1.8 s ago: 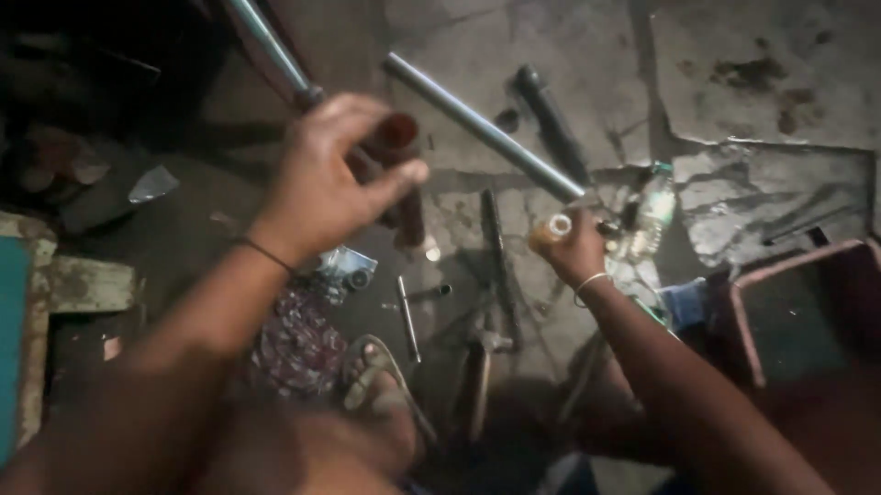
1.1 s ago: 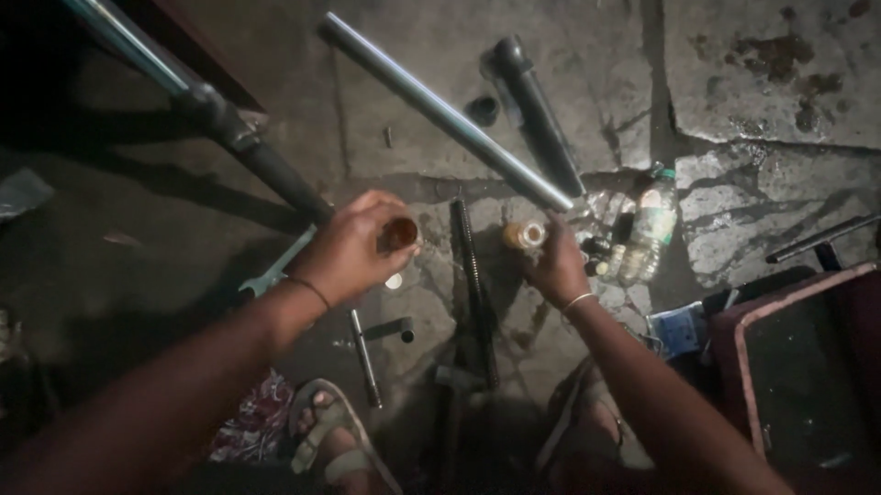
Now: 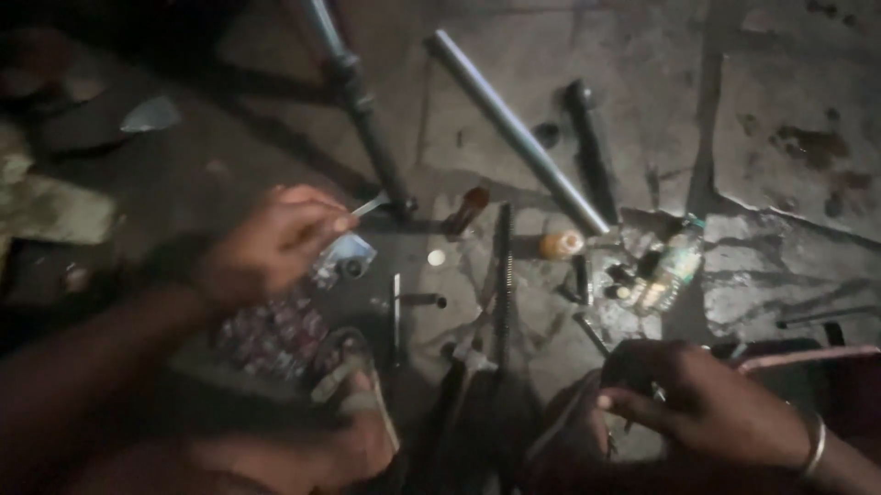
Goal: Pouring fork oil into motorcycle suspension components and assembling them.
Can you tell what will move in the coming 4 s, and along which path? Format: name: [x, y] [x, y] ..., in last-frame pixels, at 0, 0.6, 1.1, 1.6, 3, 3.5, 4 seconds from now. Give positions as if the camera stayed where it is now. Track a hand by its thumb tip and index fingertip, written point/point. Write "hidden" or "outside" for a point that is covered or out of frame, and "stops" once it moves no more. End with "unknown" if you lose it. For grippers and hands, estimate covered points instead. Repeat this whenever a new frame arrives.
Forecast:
patterned maroon rag: [273, 337] [294, 319] [215, 327] [197, 161] [324, 252] [312, 251] [312, 251]
assembled fork leg, chrome and black: [350, 85] [350, 85] [350, 85] [350, 85] [350, 85] [350, 85] outside
left hand: [336, 227]/[348, 227] [291, 331]/[293, 333] [119, 358]/[124, 344] unknown
right hand: [621, 400]/[618, 402] [571, 420]/[572, 400] [419, 378]/[417, 354] outside [268, 305]/[261, 284] [326, 206]/[339, 195] outside/[331, 5]

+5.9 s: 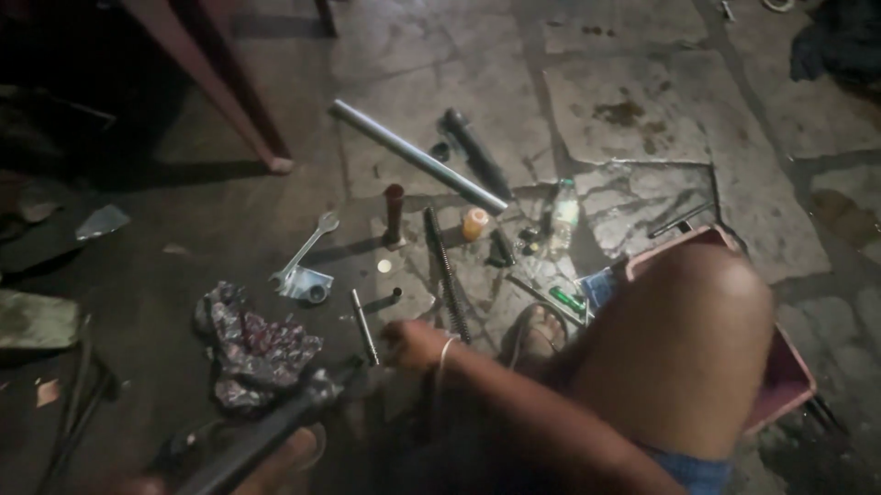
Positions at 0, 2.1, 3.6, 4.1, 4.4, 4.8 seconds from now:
amber measuring cylinder: [394, 216] [399, 120] [520, 137] [554, 158] [578, 160] [600, 166]
assembled fork leg, chrome and black: hidden hidden [469, 196] [469, 212] [485, 218] [497, 224]
right hand: [383, 366]/[378, 339] [384, 151]/[379, 136] [535, 210]/[501, 140] [579, 194]/[549, 132] [608, 193]/[577, 147] [627, 189]/[585, 129]

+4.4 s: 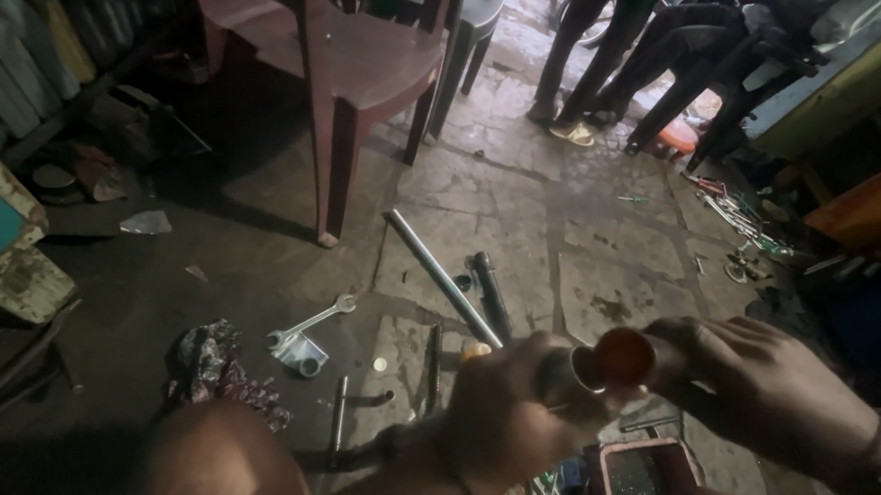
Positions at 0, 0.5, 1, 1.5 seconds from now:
amber measuring cylinder: [640, 359] [654, 369] [672, 376] [682, 348]
assembled fork leg, chrome and black: [570, 377] [577, 384] [591, 393] [602, 371]
left hand: [628, 397]/[579, 368] [626, 406]/[586, 364] [627, 413]/[590, 382] [645, 409]/[597, 360]
right hand: [660, 393]/[641, 349] [673, 395]/[647, 338] [692, 394]/[663, 336] [651, 409]/[636, 372]

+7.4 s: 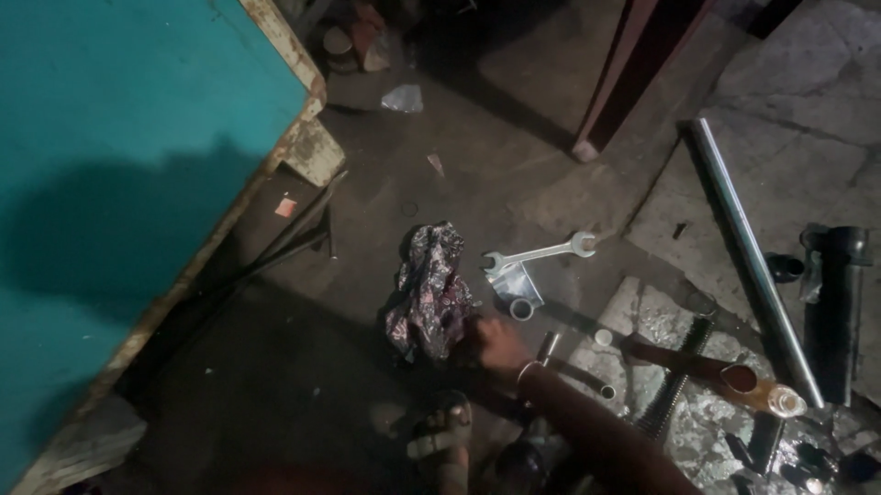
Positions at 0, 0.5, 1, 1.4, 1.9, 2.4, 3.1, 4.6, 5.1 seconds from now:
right hand: [475, 354]/[476, 336] [487, 346]/[485, 339] [646, 309]/[636, 300] unknown

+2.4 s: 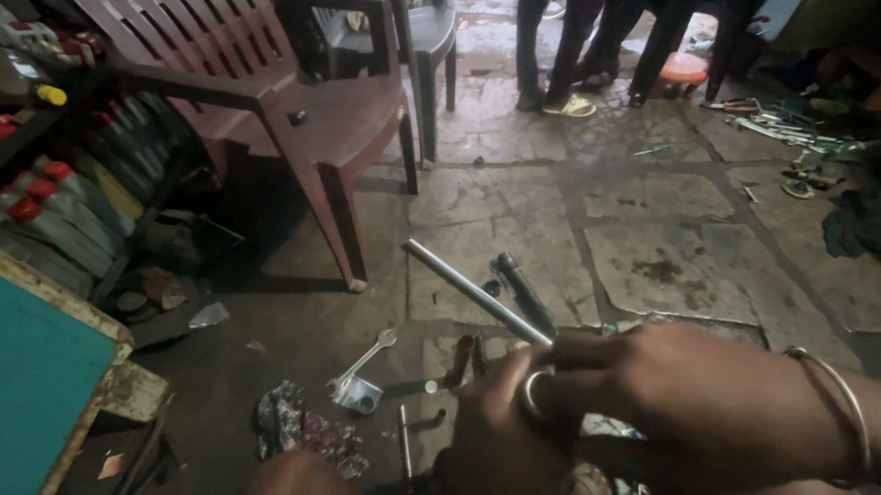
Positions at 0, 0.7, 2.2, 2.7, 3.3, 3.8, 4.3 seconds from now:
amber measuring cylinder: [460, 360] [460, 360] [460, 360] [460, 360] [515, 273] [599, 217] [575, 238]
assembled fork leg, chrome and black: [538, 396] [510, 376] outside [472, 450] [448, 364] [502, 276] [517, 281]
left hand: [563, 370]/[563, 362] [544, 362]/[532, 329] outside/[523, 449] unknown
right hand: [569, 443]/[547, 431] [558, 427]/[519, 383] [603, 466]/[568, 446] [468, 389]/[478, 361] [494, 303]/[497, 280] [576, 259]/[566, 193] [568, 262]/[558, 221]

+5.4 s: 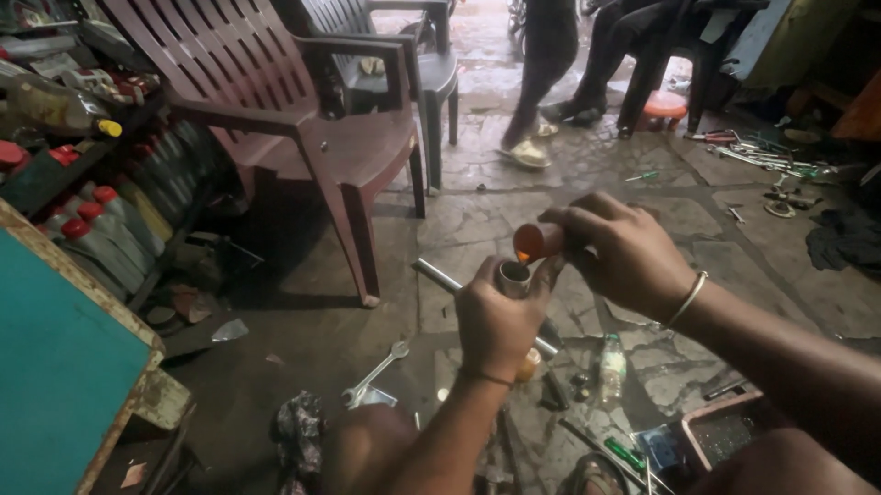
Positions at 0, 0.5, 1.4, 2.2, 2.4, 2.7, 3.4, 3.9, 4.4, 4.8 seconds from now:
amber measuring cylinder: [571, 237] [570, 233] [568, 231] [567, 229] [567, 230] [567, 229] [568, 223] [579, 218] [579, 205] [577, 204]
right hand: [556, 244]/[543, 221] [551, 243]/[543, 225] [557, 240]/[546, 225] [566, 237]/[551, 221] [568, 235]/[552, 219] [568, 234]/[552, 217] [572, 227]/[555, 212] [583, 223]/[564, 206] [590, 206]/[567, 189] [585, 207]/[563, 189]

